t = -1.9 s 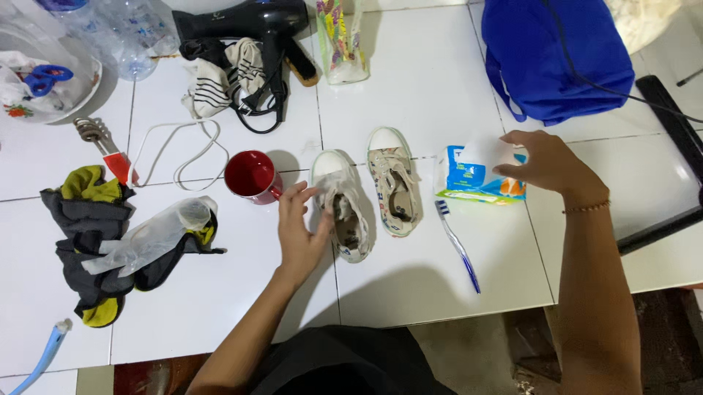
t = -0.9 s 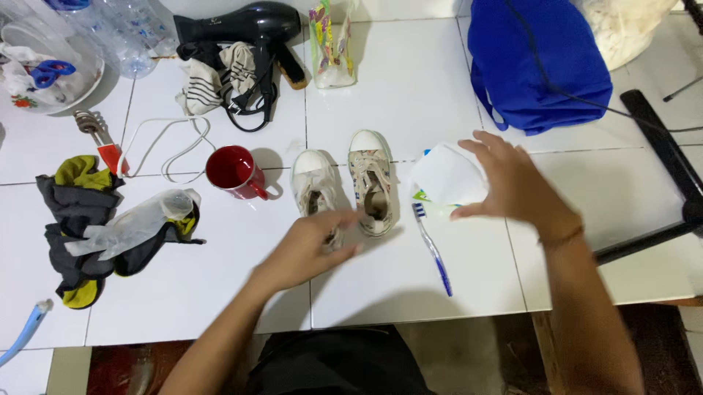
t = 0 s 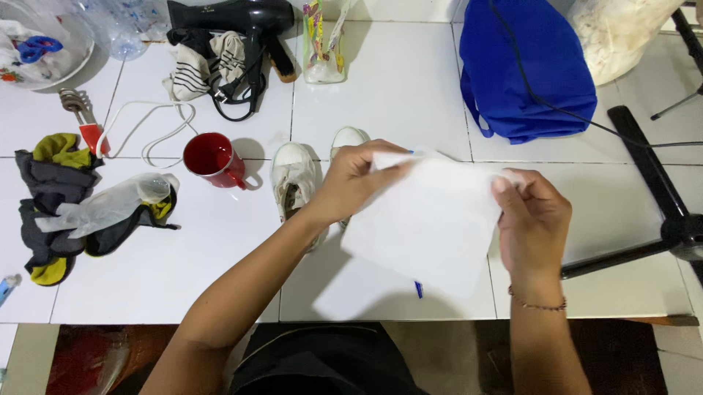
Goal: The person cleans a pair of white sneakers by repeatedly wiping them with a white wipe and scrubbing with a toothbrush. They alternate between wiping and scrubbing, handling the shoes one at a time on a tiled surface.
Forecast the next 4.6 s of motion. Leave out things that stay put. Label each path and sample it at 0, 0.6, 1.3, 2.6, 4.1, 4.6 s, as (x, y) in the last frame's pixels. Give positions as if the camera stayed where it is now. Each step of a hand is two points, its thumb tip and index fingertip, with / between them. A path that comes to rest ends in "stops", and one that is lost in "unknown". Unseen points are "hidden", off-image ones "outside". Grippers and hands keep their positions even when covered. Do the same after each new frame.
white tissue wipe: (428, 219) (393, 227) (389, 211) (263, 206) (219, 185) (223, 189)
left hand: (408, 175)/(413, 161) (355, 192)/(370, 183) (322, 208)/(356, 192) (263, 230)/(262, 227) (193, 219)/(199, 214) (213, 224)/(210, 222)
right hand: (501, 187)/(504, 183) (445, 209)/(442, 208) (442, 215)/(432, 203) (269, 177)/(267, 183) (249, 166)/(232, 155) (236, 170)/(226, 171)

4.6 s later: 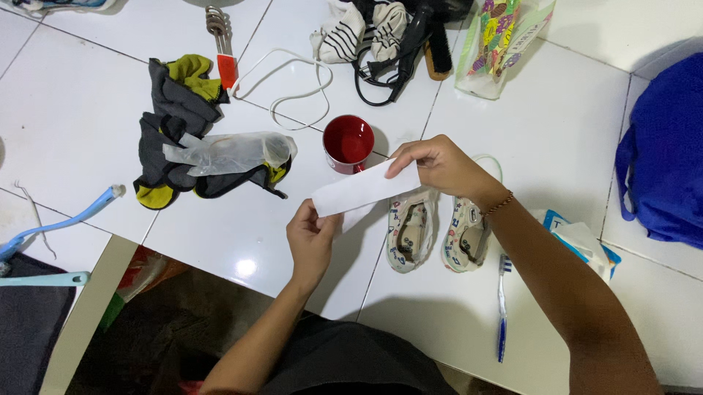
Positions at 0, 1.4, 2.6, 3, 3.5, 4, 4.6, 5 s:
white tissue wipe: (365, 190) (361, 193) (394, 189) (397, 194) (393, 197) (392, 203) (398, 224) (407, 208)
left hand: (335, 216)/(331, 212) (340, 220)/(344, 211) (404, 223)/(389, 209) (404, 227)/(398, 220) (398, 223)/(397, 217) (376, 226)/(375, 221) (389, 268)/(391, 257) (395, 256)/(386, 235)
right hand: (398, 183)/(389, 181) (423, 209)/(418, 199) (420, 231)/(418, 221) (423, 242)/(422, 234) (425, 237)/(429, 230) (412, 207)/(391, 189) (437, 226)/(427, 228) (443, 213)/(431, 212)

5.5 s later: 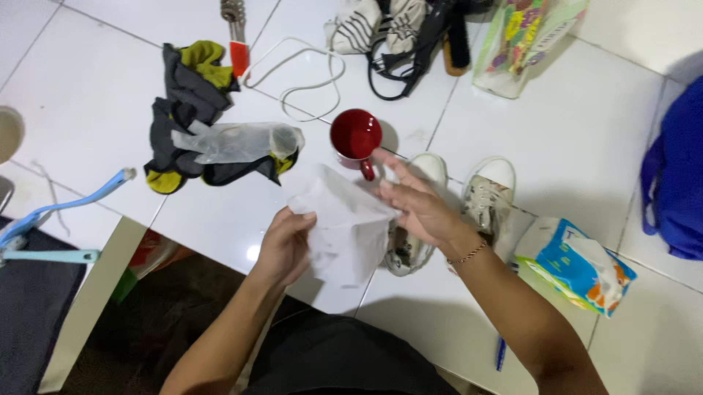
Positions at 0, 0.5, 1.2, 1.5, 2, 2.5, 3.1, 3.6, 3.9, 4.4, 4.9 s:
white tissue wipe: (344, 225) (360, 206) (389, 201) (374, 228) (367, 240) (396, 244) (407, 239) (407, 237) (407, 232) (408, 222) (404, 223)
left hand: (316, 215)/(329, 204) (319, 215)/(310, 213) (337, 211)/(336, 209) (346, 199)/(350, 193) (365, 207)/(367, 208) (408, 207)/(407, 203) (420, 204)/(415, 201) (425, 209)/(422, 201) (431, 205)/(429, 190) (383, 220)/(385, 218) (382, 232)/(387, 227)
right hand: (384, 189)/(377, 160) (406, 219)/(410, 187) (425, 226)/(426, 225) (415, 254)/(417, 249) (379, 282)/(380, 282) (392, 275)/(395, 278) (400, 273)/(410, 274) (408, 270)/(417, 270) (407, 267)/(412, 267) (391, 240)/(408, 241) (380, 243)/(402, 249)

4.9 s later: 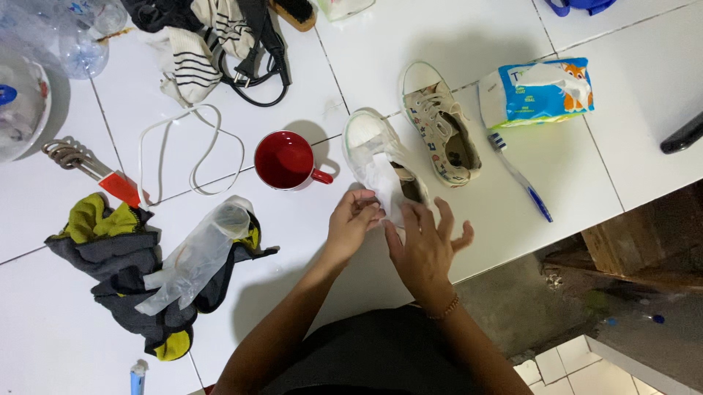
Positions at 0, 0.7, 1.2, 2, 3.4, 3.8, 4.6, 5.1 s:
white tissue wipe: (386, 189) (384, 185) (382, 183) (446, 218) (389, 223) (384, 221) (398, 228) (397, 224)
white patterned sneaker: (386, 167) (386, 167) (385, 168) (436, 210) (374, 223) (367, 223) (380, 228) (377, 227)
blue and white toothbrush: (521, 178) (521, 178) (521, 178) (521, 178) (486, 208) (298, 171) (452, 221) (475, 220)
left hand: (376, 211)/(375, 202) (370, 209)/(374, 203) (366, 207)/(368, 203) (379, 202)/(400, 192) (348, 253)/(336, 211) (354, 253)/(335, 209) (383, 279)/(350, 218) (390, 280)/(344, 225)
right hand: (385, 224)/(404, 213) (386, 219)/(398, 213) (394, 218)/(399, 214) (474, 254)/(485, 238) (482, 237)/(496, 229) (323, 179)/(316, 166) (478, 237)/(472, 223) (497, 237)/(489, 223)

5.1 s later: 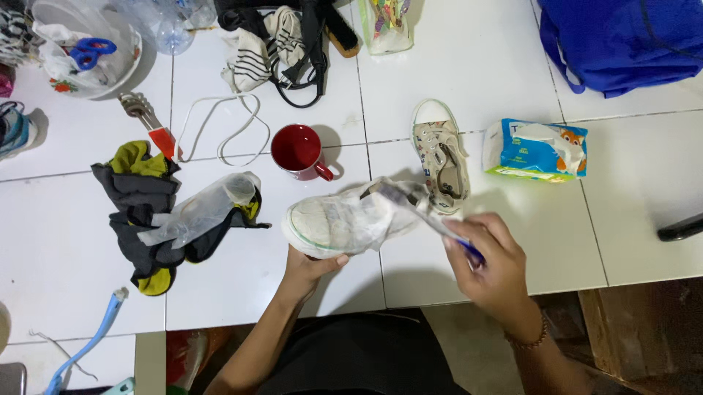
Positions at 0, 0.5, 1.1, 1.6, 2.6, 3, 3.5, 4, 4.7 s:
white tissue wipe: (373, 222) (372, 211) (353, 197) (341, 183) (338, 183) (331, 187) (331, 206) (323, 195) (326, 193)
white patterned sneaker: (356, 219) (353, 210) (331, 198) (324, 190) (321, 191) (313, 194) (311, 215) (304, 203) (308, 199)
blue and white toothbrush: (433, 223) (416, 234) (372, 218) (389, 223) (343, 220) (352, 187) (296, 149) (338, 141) (385, 191)
left hand: (353, 266)/(329, 212) (340, 245)/(318, 207) (318, 231)/(299, 199) (299, 221)/(296, 201) (292, 219)/(304, 219) (293, 217)/(298, 227) (306, 247)/(278, 218) (287, 235)/(279, 212) (281, 227)/(283, 219)
right hand: (449, 243)/(443, 227) (440, 250)/(432, 239) (390, 234)/(386, 224) (408, 237)/(406, 226) (368, 219)/(362, 222) (372, 199)/(360, 194) (317, 150)/(314, 146) (366, 154)/(362, 145) (408, 198)/(408, 192)

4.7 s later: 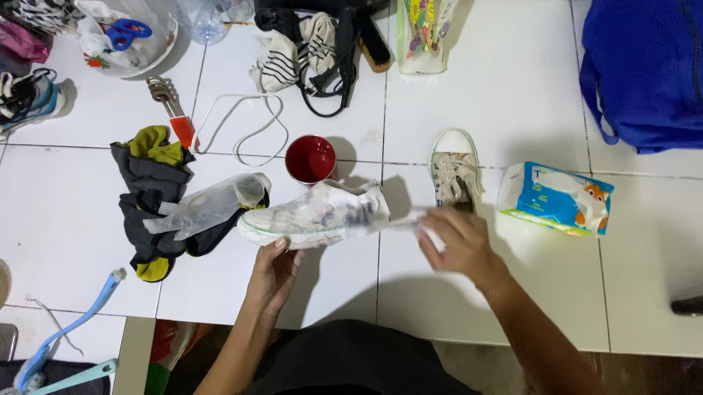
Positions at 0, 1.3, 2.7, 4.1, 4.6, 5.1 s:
white tissue wipe: (335, 213) (333, 209) (278, 210) (304, 214) (294, 214) (262, 219)
white patterned sneaker: (316, 216) (311, 214) (257, 219) (282, 218) (269, 221) (237, 228)
blue and white toothbrush: (395, 225) (405, 226) (360, 165) (381, 216) (380, 210) (340, 160)
left hand: (285, 241)/(289, 232) (276, 238)/(289, 236) (219, 257)/(235, 247) (256, 262)/(245, 217) (247, 261)/(235, 218) (216, 274)/(199, 230)
right hand: (418, 234)/(418, 228) (424, 238)/(424, 231) (384, 183)/(382, 177) (402, 233)/(397, 222) (393, 226)/(388, 219) (354, 176)/(356, 165)

